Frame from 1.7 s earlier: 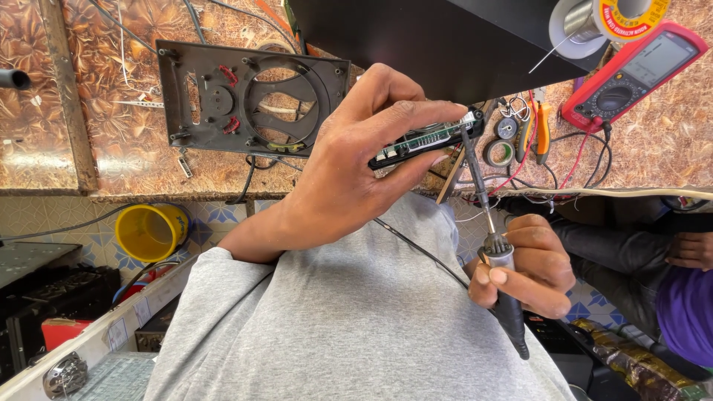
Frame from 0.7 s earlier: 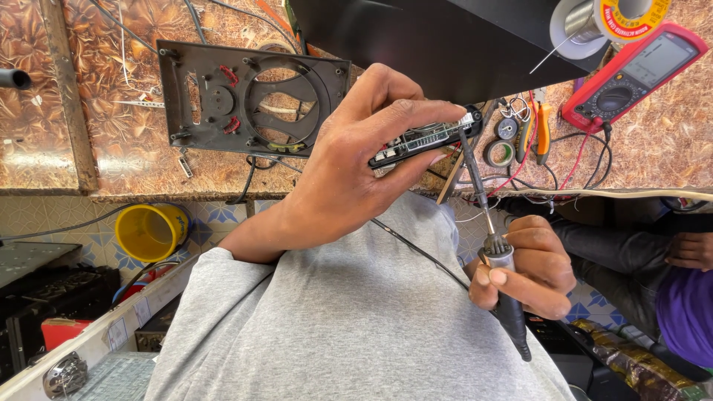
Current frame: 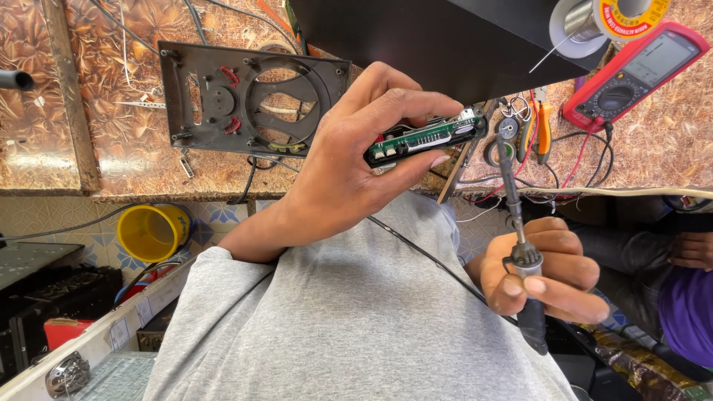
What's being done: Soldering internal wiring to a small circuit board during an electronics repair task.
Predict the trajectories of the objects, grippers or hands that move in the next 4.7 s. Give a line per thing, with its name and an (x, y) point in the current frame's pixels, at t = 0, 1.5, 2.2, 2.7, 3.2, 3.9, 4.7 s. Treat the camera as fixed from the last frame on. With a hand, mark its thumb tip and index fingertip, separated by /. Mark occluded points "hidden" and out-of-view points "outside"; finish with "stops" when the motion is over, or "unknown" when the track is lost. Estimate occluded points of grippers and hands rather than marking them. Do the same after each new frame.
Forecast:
small green circuit board with black faceplate: (427, 138) (433, 138) (431, 137) (427, 127) (350, 91) (360, 106) (386, 118)
soldering iron: (525, 255) (510, 240) (509, 239) (539, 247) (477, 157) (504, 210) (498, 209)
left hand: (445, 150)/(455, 108) (450, 147)/(440, 126) (449, 145)/(440, 125) (449, 142)/(433, 114) (376, 98)/(349, 74) (388, 116)/(367, 83) (410, 128)/(395, 94)
right hand: (523, 289)/(543, 286) (523, 283)/(517, 262) (523, 285)/(514, 260) (555, 290)/(547, 269) (462, 177)/(460, 176) (513, 245)/(510, 230) (521, 255)/(513, 232)

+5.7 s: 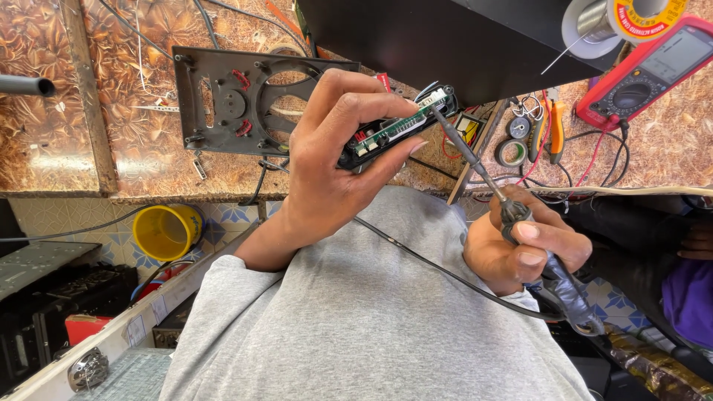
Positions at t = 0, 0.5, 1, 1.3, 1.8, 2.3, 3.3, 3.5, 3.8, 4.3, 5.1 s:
small green circuit board with black faceplate: (398, 129) (398, 128) (399, 128) (398, 130) (398, 131) (398, 131) (397, 135) (406, 138) (464, 184) (490, 223) (499, 233)
soldering iron: (514, 212) (513, 211) (524, 199) (522, 201) (524, 204) (526, 205) (521, 210) (570, 214) (596, 159) (627, 172) (596, 152)
left hand: (421, 136)/(409, 106) (421, 135)/(408, 106) (423, 135)/(410, 108) (424, 136)/(411, 109) (422, 136)/(408, 109) (420, 135)/(414, 112) (421, 138)/(411, 116) (428, 144)/(420, 125) (455, 199)/(448, 199) (467, 279)/(467, 219) (495, 244)/(503, 230)
right hand: (538, 258)/(531, 234) (540, 256)/(531, 232) (555, 221)/(560, 220) (543, 214)/(570, 245) (573, 251)/(551, 218) (577, 261)/(551, 223) (536, 229)/(514, 229) (575, 272)/(589, 234) (530, 219)/(584, 180) (531, 223)/(610, 200) (529, 217)/(601, 179)

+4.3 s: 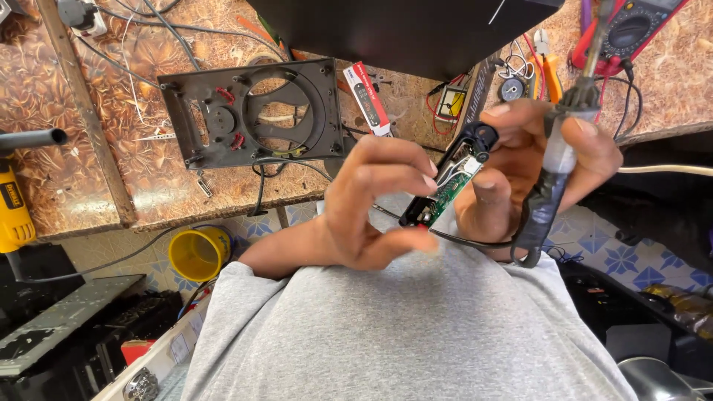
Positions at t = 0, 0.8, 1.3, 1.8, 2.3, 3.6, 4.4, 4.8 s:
small green circuit board with black faceplate: (450, 180) (466, 191) (457, 187) (458, 185) (451, 189) (418, 205) (411, 216) (408, 218)
soldering iron: (580, 98) (557, 87) (546, 86) (544, 85) (527, 89) (496, 121) (511, 141) (503, 152)
left hand: (435, 242)/(427, 181) (454, 201)/(463, 186) (426, 178)/(461, 179) (448, 183)/(449, 188) (429, 170)/(427, 189) (408, 187)/(405, 195) (405, 202)/(399, 205) (406, 206)/(411, 204)
right hand: (493, 173)/(569, 132) (502, 171)/(568, 115) (493, 165)/(553, 115) (488, 173)/(553, 116) (480, 178)/(540, 115) (434, 185)/(491, 142) (461, 200)/(507, 162) (501, 182)/(451, 184)

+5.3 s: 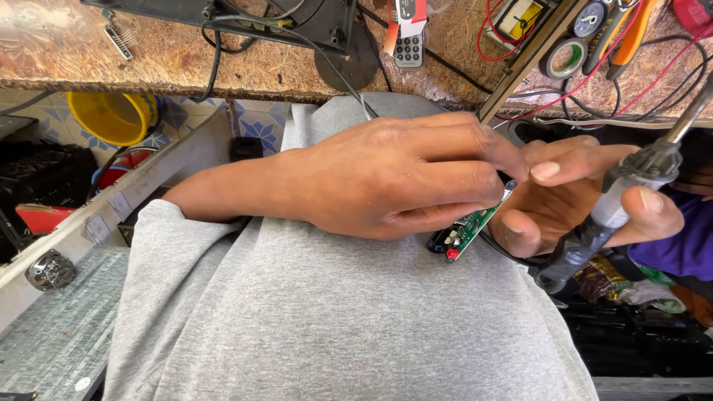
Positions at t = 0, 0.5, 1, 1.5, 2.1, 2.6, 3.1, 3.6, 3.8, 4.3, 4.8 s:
small green circuit board with black faceplate: (476, 217) (480, 222) (478, 223) (475, 226) (475, 227) (474, 227) (475, 227) (477, 221) (465, 216) (468, 186) (467, 180)
soldering iron: (655, 162) (666, 160) (665, 163) (666, 165) (664, 167) (660, 168) (662, 167) (665, 166) (661, 159) (628, 211) (581, 227)
left hand: (484, 198)/(482, 202) (485, 195)/(489, 202) (486, 200)/(491, 208) (484, 207)/(496, 219) (491, 216)/(498, 224) (492, 226)/(507, 223) (491, 225)/(511, 223) (500, 221)/(504, 218) (481, 199)/(475, 207) (458, 175)/(455, 177) (453, 166)/(449, 173)
right hand: (626, 197)/(546, 179) (513, 199)/(645, 190) (509, 207)/(640, 199) (522, 214)/(609, 190) (513, 212)/(637, 206) (526, 212)/(592, 188) (570, 212)/(577, 184) (653, 197)/(560, 181) (607, 204)/(582, 184) (635, 287)/(628, 226) (629, 252)/(603, 236)

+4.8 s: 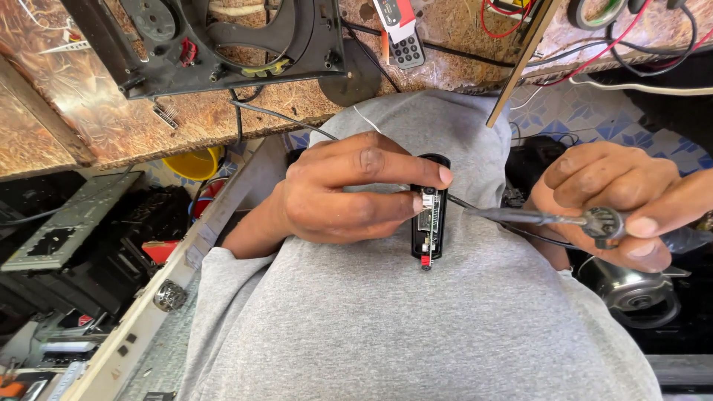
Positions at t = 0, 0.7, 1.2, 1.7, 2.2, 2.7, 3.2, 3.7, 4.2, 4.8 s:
soldering iron: (599, 223) (576, 224) (576, 224) (577, 222) (576, 217) (577, 221) stops
left hand: (411, 201)/(414, 205) (409, 205)/(414, 207) (409, 206)/(418, 207) (408, 209)/(421, 207) (415, 205)/(422, 208) (419, 208)/(423, 209) (419, 206)/(422, 208) (424, 202)/(416, 207) stops
right hand: (654, 251)/(633, 228) (623, 245)/(608, 236) (633, 250)/(603, 238) (622, 236)/(609, 232) (610, 231)/(609, 229) (627, 238)/(612, 231) (605, 242)/(616, 236) (612, 240)/(620, 235) stops

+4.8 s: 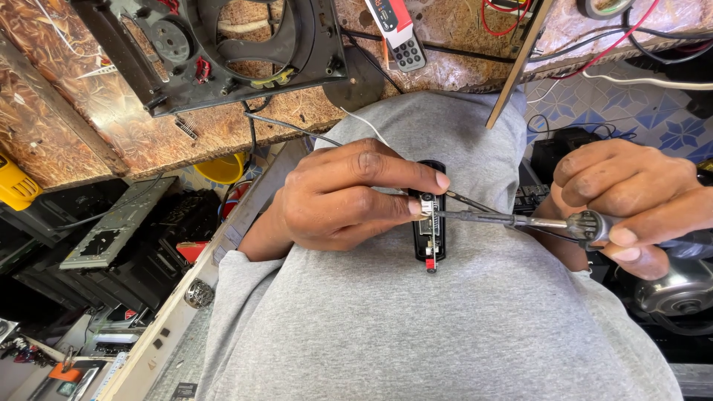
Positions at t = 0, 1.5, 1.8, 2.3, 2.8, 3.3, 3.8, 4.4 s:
soldering iron: (584, 226) (580, 217) (579, 217) (580, 218) (580, 218) (582, 218) (584, 218) (598, 216)
right hand: (619, 242)/(626, 237) (615, 229)/(623, 228) (619, 230)/(618, 229) (615, 231)/(620, 229) (620, 230)/(623, 228) (615, 231)/(628, 227) (616, 234)/(629, 227) (634, 238)/(635, 225)

